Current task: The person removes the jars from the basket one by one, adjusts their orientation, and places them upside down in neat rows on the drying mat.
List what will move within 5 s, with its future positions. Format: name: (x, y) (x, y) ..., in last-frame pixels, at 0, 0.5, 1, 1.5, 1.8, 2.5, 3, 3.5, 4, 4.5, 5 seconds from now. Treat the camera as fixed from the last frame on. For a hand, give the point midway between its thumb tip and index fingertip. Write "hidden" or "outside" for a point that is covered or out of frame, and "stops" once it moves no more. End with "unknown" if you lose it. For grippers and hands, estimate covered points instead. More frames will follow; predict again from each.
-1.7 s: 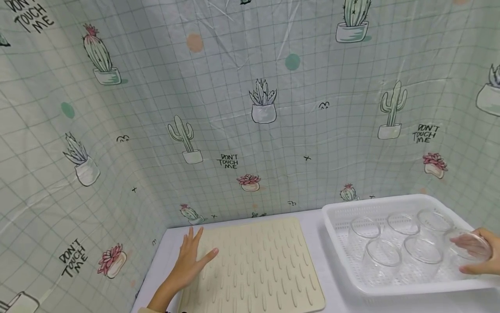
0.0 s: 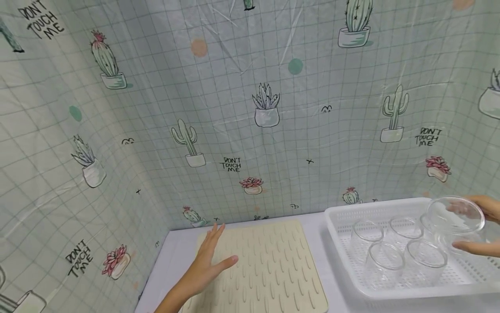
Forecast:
clear glass jar: (453, 224) (419, 222) (378, 227) (343, 229) (328, 233) (304, 240) (300, 244) (296, 246) (295, 239) (291, 239) (291, 238)
left hand: (233, 236) (242, 237) (256, 242) (263, 244) (268, 239) (287, 233) (288, 234) (286, 238) (275, 235) (272, 235) (270, 235)
right hand: (451, 220) (414, 221) (372, 230) (341, 231) (327, 231) (305, 237) (298, 243) (293, 245) (306, 219) (312, 222) (302, 232)

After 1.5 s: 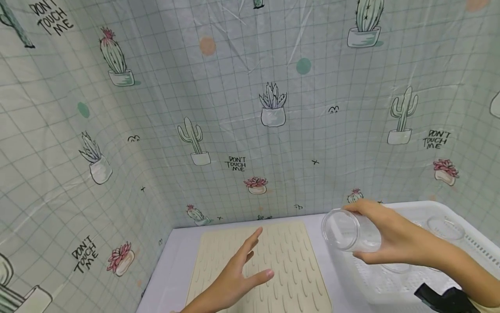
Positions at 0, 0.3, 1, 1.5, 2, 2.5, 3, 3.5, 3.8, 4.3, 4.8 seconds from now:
clear glass jar: (350, 231) (335, 234) (311, 241) (306, 245) (302, 247) (301, 240) (297, 240) (297, 239) (296, 239) (294, 238) (292, 234)
left hand: (268, 244) (274, 239) (293, 234) (294, 235) (292, 239) (281, 236) (277, 236) (276, 235) (275, 236) (273, 236) (250, 236)
right hand: (349, 233) (334, 232) (311, 238) (304, 244) (299, 246) (312, 220) (318, 223) (307, 233) (306, 234) (304, 232) (301, 226)

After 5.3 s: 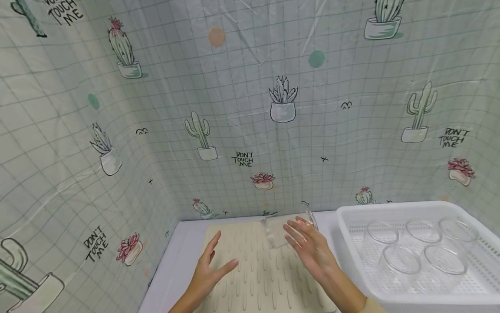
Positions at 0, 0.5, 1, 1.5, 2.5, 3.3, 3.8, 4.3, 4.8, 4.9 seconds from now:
clear glass jar: (290, 230) (282, 228) (271, 227) (259, 227) (242, 227) (236, 225) (232, 225) stops
left hand: (231, 241) (218, 261) (221, 280) unknown
right hand: (299, 219) (292, 217) (279, 215) (266, 216) (245, 215) (238, 217) (233, 218) (231, 219) (237, 212) (238, 211)

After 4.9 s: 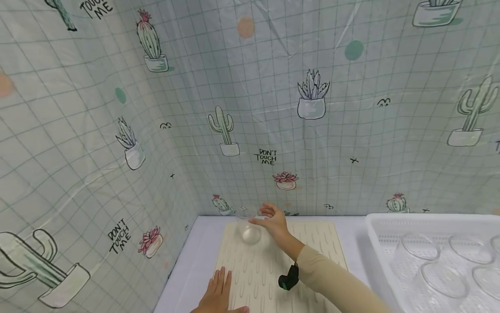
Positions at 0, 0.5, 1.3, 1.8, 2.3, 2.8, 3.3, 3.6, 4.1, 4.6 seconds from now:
right hand: (258, 210) (265, 209) (308, 213) (341, 221) (385, 231) (436, 242) (481, 248) (494, 248) (499, 264) (497, 276)

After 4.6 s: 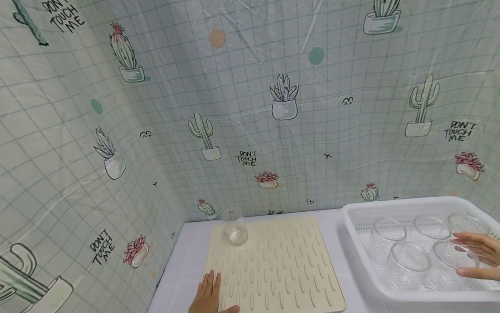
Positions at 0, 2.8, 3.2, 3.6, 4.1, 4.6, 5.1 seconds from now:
clear glass jar: (451, 263) hidden (450, 218) (432, 211) (401, 204) (366, 207) (330, 217)
left hand: (231, 287) (231, 285) (232, 279) (241, 267) (260, 247) (276, 230) (295, 218)

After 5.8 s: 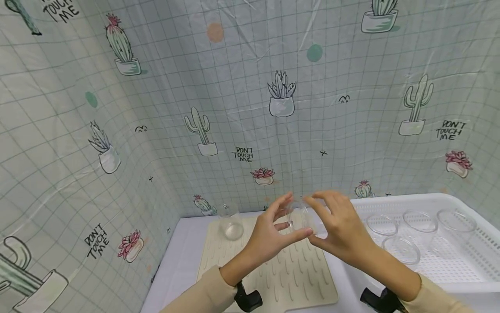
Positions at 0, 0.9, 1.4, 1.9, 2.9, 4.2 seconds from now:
clear glass jar: (306, 217) (305, 220) (305, 219) (306, 218) (304, 215) (286, 212)
left hand: (301, 209) (289, 212) (288, 211) (288, 211) (270, 215) (233, 251)
right hand: (307, 215) (321, 201) (325, 203) (319, 209) (313, 206) (293, 201)

